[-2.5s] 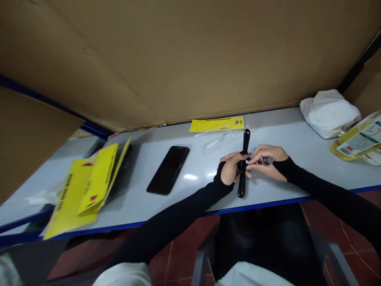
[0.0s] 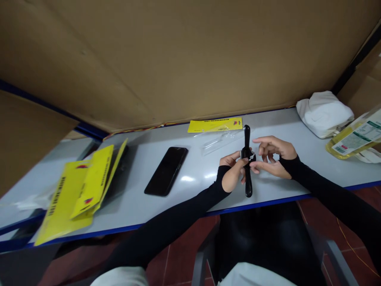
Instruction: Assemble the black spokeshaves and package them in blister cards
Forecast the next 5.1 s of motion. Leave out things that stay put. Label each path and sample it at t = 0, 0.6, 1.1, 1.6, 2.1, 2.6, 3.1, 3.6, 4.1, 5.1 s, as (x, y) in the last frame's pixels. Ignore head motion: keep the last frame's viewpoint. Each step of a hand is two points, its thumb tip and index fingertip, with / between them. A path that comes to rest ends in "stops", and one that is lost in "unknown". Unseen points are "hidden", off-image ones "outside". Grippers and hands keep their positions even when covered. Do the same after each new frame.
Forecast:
black spokeshave: (248, 160) (244, 156) (244, 156) (244, 156) (245, 156) (248, 156) (249, 152) (255, 143) (256, 143) (235, 140)
clear plastic blister: (219, 142) (219, 142) (219, 142) (219, 142) (219, 142) (219, 142) (219, 142) (219, 142) (232, 141) (225, 139)
left hand: (252, 158)/(254, 151) (249, 154)/(250, 148) (249, 155)/(250, 147) (247, 157)/(250, 148) (249, 158)/(250, 150) (254, 159)/(253, 148) (255, 155)/(255, 148) (235, 134)/(228, 128) (239, 148)/(223, 139) unknown
right hand: (250, 167)/(253, 153) (249, 166)/(256, 158) (249, 166)/(261, 163) (250, 163)/(258, 159) (253, 161)/(249, 150) (249, 159)/(256, 159) (248, 155)/(257, 150) (255, 140)/(252, 140) (253, 142)/(251, 143) (249, 129)/(255, 133)

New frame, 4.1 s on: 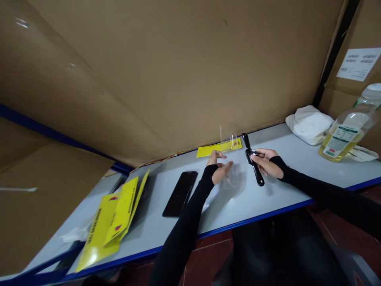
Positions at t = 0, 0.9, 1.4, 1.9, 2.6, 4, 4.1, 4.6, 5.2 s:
black spokeshave: (252, 158) (234, 158) (225, 157) (229, 204) (229, 200) (215, 208) (213, 217) hidden hidden
clear plastic blister: (231, 159) (224, 158) (220, 158) (226, 206) (228, 201) (217, 205) (214, 214) hidden hidden
yellow backing card: (219, 147) (219, 147) (238, 142) (268, 134) (273, 131) (234, 170) (229, 180) (248, 141) (246, 144)
right hand: (249, 157)/(249, 158) (245, 147)/(252, 149) unknown

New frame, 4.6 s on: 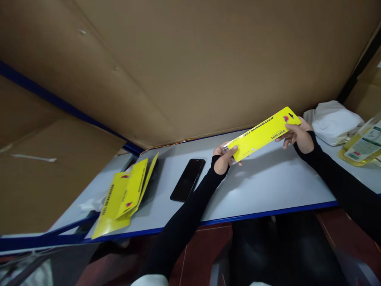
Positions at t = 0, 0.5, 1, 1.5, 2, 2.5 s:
yellow backing card: (264, 133) (262, 136) (263, 139) (259, 139) (258, 140) (253, 149)
left hand: (238, 146)/(236, 143) (241, 150)/(239, 147) (241, 148)/(241, 145) (239, 146)/(240, 144) (237, 146)/(239, 140) (222, 138)/(235, 149)
right hand: (286, 119)/(288, 121) (286, 132)/(286, 127) (286, 135)/(285, 134) (284, 133)/(284, 138) (281, 137)/(282, 139) (273, 140)/(276, 137)

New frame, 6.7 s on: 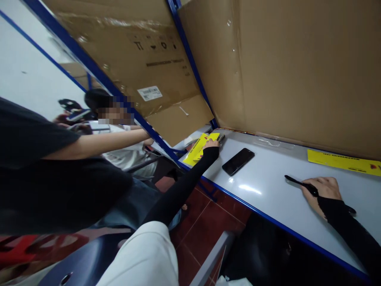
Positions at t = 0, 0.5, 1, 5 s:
yellow backing card: (210, 141) (301, 163) (299, 183) (357, 164)
yellow backing card: (198, 149) (198, 149) (198, 149) (215, 142)
left hand: (217, 146)/(217, 145) (289, 171)/(290, 172) unknown
right hand: (301, 186)/(300, 186) (328, 157)/(321, 164) (329, 164)/(327, 164) (303, 173)/(306, 175)

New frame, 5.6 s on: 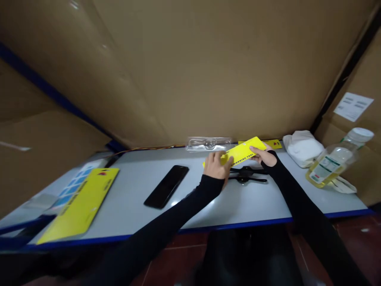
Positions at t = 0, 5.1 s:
left hand: (234, 165)/(233, 159) (216, 161)/(214, 160)

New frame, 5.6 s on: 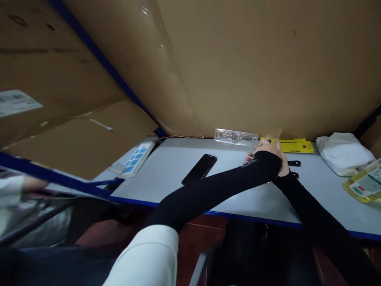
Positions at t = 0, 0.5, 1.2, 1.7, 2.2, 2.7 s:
black spokeshave: (262, 158) (291, 157) (289, 157) (289, 158) (283, 160) (284, 159)
clear plastic blister: (233, 143) (231, 126) (235, 136) (236, 139) stops
right hand: (277, 139)/(261, 143) (284, 139)/(285, 145) (281, 140)/(283, 147) (277, 141)/(281, 147) (273, 143)/(277, 150) (272, 143)/(276, 149)

